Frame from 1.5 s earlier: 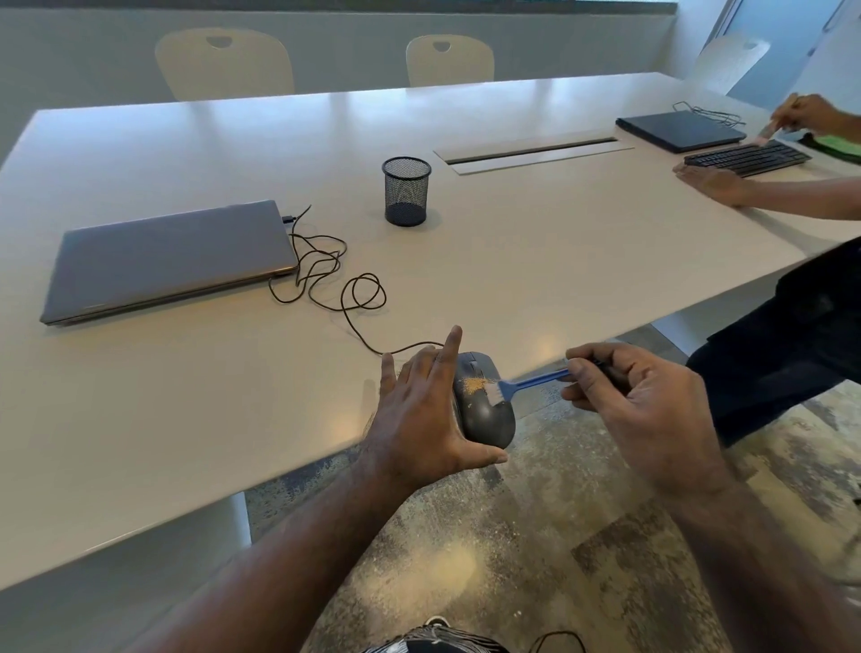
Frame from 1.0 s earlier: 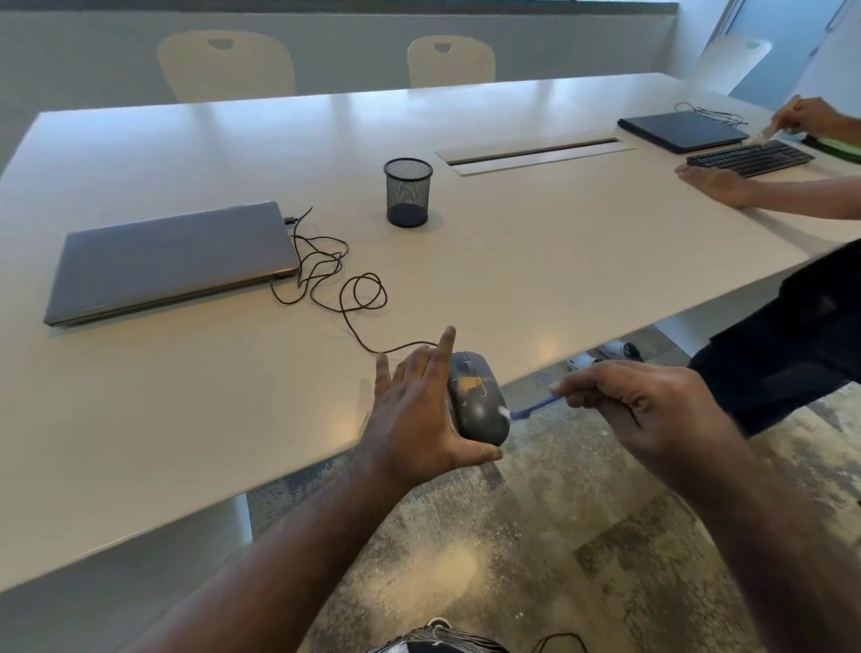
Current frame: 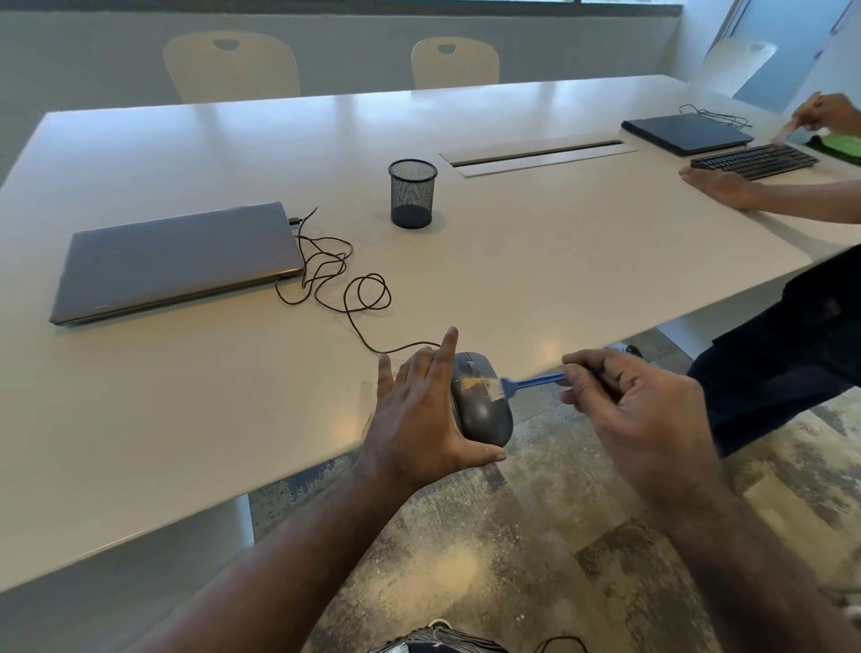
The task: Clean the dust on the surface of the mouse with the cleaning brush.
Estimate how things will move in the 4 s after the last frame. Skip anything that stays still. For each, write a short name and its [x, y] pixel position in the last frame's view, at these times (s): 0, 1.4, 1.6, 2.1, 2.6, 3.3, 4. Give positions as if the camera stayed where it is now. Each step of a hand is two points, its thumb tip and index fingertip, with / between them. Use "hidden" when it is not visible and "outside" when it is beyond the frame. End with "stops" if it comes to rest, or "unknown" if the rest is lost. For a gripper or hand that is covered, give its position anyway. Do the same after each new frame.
blue cleaning brush: [543, 380] [503, 371] [513, 378] [525, 375] [534, 374] [553, 363] [551, 373]
left hand: [510, 453]/[444, 320] [522, 471]/[457, 323] [519, 468]/[456, 321] [518, 467]/[455, 324] stops
right hand: [569, 374]/[566, 351] [527, 385]/[508, 366] [539, 386]/[515, 368] [552, 377]/[531, 362] [560, 376]/[544, 362] [580, 361]/[565, 348] [577, 369]/[562, 355]

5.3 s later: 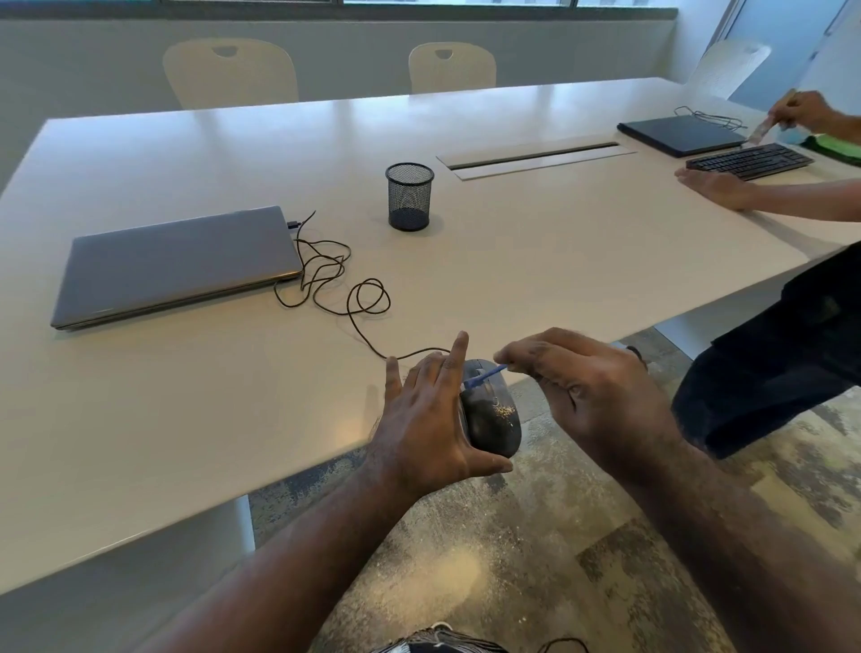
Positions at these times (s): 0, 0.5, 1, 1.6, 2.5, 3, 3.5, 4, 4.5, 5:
dark gray wired mouse: [490, 408] [485, 406] [481, 404] [480, 404] [482, 408] [485, 404] [475, 398] [467, 391] [466, 393] [477, 399]
blue cleaning brush: [499, 369] [499, 388] [529, 386] [566, 369] [546, 366] [549, 361] [551, 379] [553, 393] [557, 396] [505, 405]
left hand: [519, 461]/[457, 323] [516, 459]/[451, 323] [513, 460]/[443, 322] [511, 460]/[443, 323] [513, 464]/[449, 327] [513, 463]/[447, 325] [506, 454]/[434, 322] [501, 441]/[424, 317] [501, 444]/[423, 320] [509, 454]/[436, 320]
right hand: [523, 369]/[501, 349] [517, 389]/[497, 367] [550, 369]/[541, 349] [591, 351]/[585, 336] [573, 360]/[553, 348] [578, 347]/[561, 340] [579, 366]/[564, 358] [590, 379]/[576, 369] [600, 379]/[589, 371] [524, 398]/[513, 376]

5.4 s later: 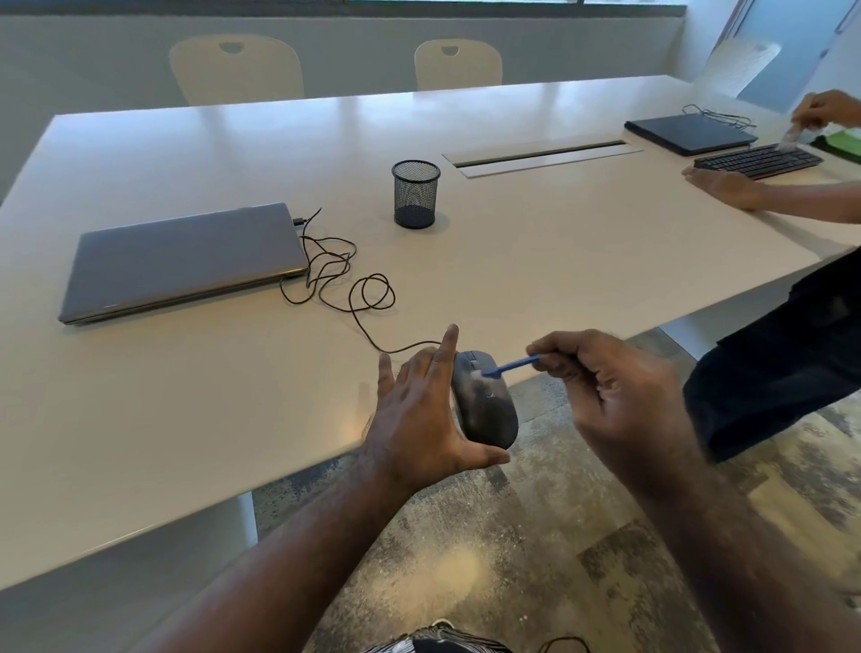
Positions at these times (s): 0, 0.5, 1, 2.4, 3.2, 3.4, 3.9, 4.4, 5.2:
blue cleaning brush: [525, 361] [511, 356] [518, 380] [529, 344] [514, 344] [488, 355] [487, 375] [536, 361] [531, 383]
left hand: [515, 456]/[448, 316] [518, 458]/[451, 315] [515, 452]/[446, 313] [521, 468]/[462, 321] [521, 475]/[453, 321] [519, 468]/[444, 313] [515, 466]/[443, 313] [504, 458]/[436, 313] [503, 458]/[434, 316]
right hand: [552, 360]/[539, 342] [537, 351]/[517, 335] [544, 364]/[529, 353] [561, 343]/[539, 328] [533, 338]/[514, 322] [516, 355]/[493, 343] [515, 378]/[490, 370] [572, 356]/[550, 343] [562, 367]/[541, 359]

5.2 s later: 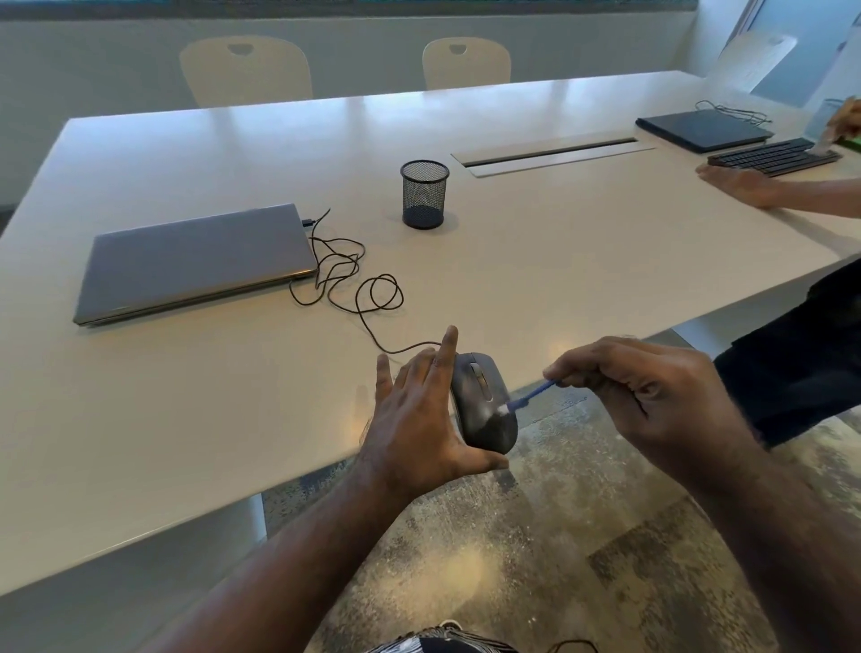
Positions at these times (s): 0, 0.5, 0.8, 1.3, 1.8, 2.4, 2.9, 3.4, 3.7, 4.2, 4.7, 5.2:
dark gray wired mouse: [484, 403] [477, 388] [477, 385] [479, 387] [481, 391] [477, 390] [475, 392] [481, 395] [493, 400] [481, 395] [492, 400] [490, 401]
blue cleaning brush: [543, 386] [552, 405] [561, 386] [571, 354] [543, 351] [514, 383] [524, 398] [512, 400] [513, 338] [518, 404] [493, 344] [504, 344]
left hand: [514, 462]/[444, 319] [513, 445]/[431, 311] [514, 439]/[430, 308] [514, 442]/[434, 310] [514, 447]/[439, 311] [511, 448]/[436, 311] [508, 450]/[434, 311] [516, 453]/[440, 314] [524, 461]/[451, 315] [514, 455]/[438, 313] [523, 461]/[451, 315] [521, 460]/[451, 315]
right hand: [575, 370]/[554, 362] [580, 392]/[562, 381] [590, 372]/[582, 354] [601, 350]/[593, 332] [577, 341]/[560, 329] [546, 373]/[525, 366] [548, 376]/[527, 365] [534, 379]/[511, 371] [547, 336]/[524, 323] [544, 383]/[517, 375] [521, 339]/[503, 327] [539, 341]/[517, 336]

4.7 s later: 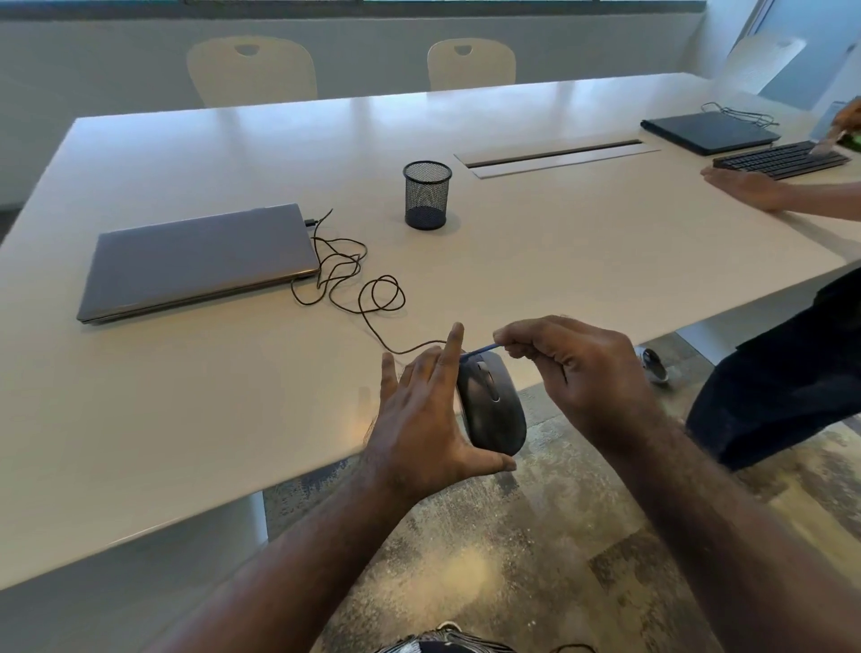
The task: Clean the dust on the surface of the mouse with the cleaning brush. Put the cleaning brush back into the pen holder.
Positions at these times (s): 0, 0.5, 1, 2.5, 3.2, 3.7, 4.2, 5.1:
dark gray wired mouse: [491, 403] [489, 403] [482, 396] [448, 337] [439, 331] stops
blue cleaning brush: [492, 346] [503, 346] [519, 352] [558, 277] [571, 276] [560, 271] [487, 195] [419, 182]
left hand: [521, 464]/[451, 316] [519, 463]/[451, 316] [512, 455]/[439, 311] [475, 378]/[408, 271] [464, 363]/[402, 277] [450, 353]/[388, 283] [310, 316]/[274, 289] [290, 312]/[255, 287]
right hand: [520, 341]/[502, 328] [539, 343]/[516, 338] [556, 358]/[531, 343] [601, 287]/[591, 283] [612, 285]/[603, 278] [598, 280]/[588, 273] [512, 198]/[518, 192] [427, 167]/[427, 164]

